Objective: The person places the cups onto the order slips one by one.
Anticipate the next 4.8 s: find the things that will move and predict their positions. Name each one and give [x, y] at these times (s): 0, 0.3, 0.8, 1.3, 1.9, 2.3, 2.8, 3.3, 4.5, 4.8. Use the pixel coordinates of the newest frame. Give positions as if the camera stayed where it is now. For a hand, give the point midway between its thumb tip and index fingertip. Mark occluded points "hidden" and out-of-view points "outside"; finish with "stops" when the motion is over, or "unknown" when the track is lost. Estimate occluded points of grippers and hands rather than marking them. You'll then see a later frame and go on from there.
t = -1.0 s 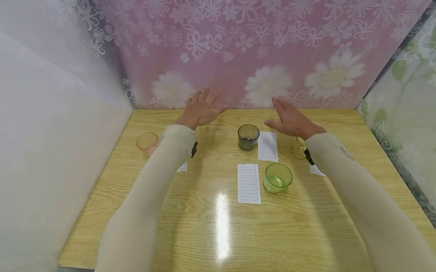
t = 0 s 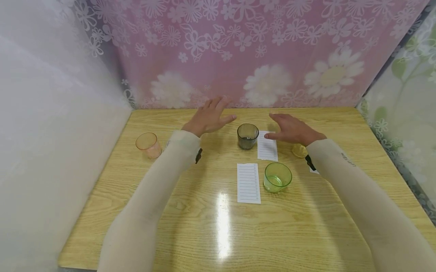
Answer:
white lined order slip: [267, 145] [267, 145] [267, 145] [267, 145] [267, 145] [267, 145] [267, 145] [266, 146] [258, 144] [256, 144]
left hand: [239, 107] [243, 110] [246, 115] [249, 118] [253, 123] [255, 125] [256, 129] [255, 133] [252, 128] [253, 128]

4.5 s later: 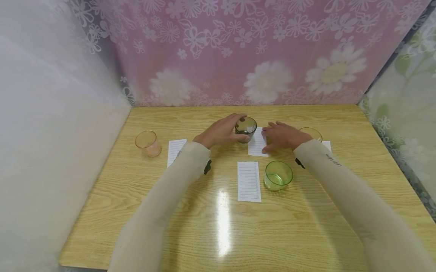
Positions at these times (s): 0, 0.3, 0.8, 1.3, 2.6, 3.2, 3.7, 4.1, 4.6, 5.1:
dark gray glass cup: [246, 129] [246, 129] [251, 131] [255, 136] [250, 133] stops
white lined order slip: [258, 143] [257, 143] [255, 146] [256, 151] [247, 147] stops
left hand: [252, 126] [254, 126] [257, 127] [259, 130] [256, 124] [258, 122] [276, 116] [293, 116] [313, 123] [319, 132]
right hand: [267, 141] [265, 140] [263, 141] [263, 144] [261, 137] [276, 132] [301, 129] [321, 134] [334, 143] [333, 152]

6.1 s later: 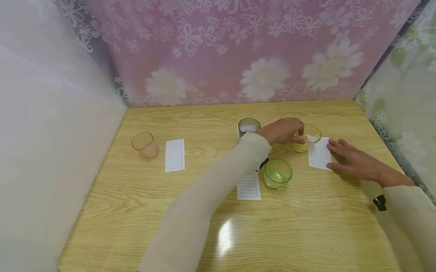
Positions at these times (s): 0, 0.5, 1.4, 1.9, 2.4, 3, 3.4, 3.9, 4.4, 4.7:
white lined order slip: [320, 153] [321, 154] [314, 154] [311, 154] [306, 154] [302, 154] stops
left hand: [307, 141] [306, 142] [304, 138] [306, 140] [305, 142] [304, 144] [307, 142] [295, 130] [278, 130] [270, 135]
right hand: [331, 155] [330, 155] [321, 153] [318, 153] [312, 151] [311, 152] [311, 151] [327, 142] [325, 137] [320, 138]

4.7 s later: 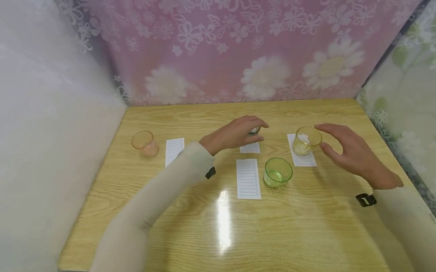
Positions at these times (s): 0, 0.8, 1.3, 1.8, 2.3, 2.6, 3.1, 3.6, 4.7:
green glass cup: [278, 172] [278, 172] [278, 172] [277, 172] [278, 171] [274, 170] [267, 170] [263, 171] [258, 170]
white lined order slip: [248, 178] [248, 178] [248, 178] [249, 178] [251, 178] [254, 179] [257, 181] [260, 185] [254, 189]
left hand: [271, 134] [258, 157] [250, 170] [246, 174] [248, 174] [251, 174] [254, 174] [256, 174] [242, 166]
right hand: [320, 137] [298, 153] [287, 166] [281, 171] [282, 169] [278, 168] [271, 168] [268, 169] [261, 160]

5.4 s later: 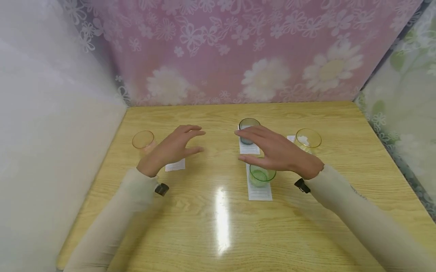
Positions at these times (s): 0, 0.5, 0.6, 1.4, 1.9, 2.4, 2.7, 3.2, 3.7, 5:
orange-pink glass cup: [144, 142] [144, 142] [144, 142] [144, 142] [144, 142] [144, 142] [147, 140] [147, 140] [154, 136] [172, 142]
left hand: [209, 142] [188, 133] [184, 132] [161, 131] [154, 130] [152, 134] [151, 136] [152, 138] [159, 135] [177, 140]
right hand: [243, 146] [223, 137] [218, 136] [189, 130] [187, 138] [185, 147] [184, 150] stops

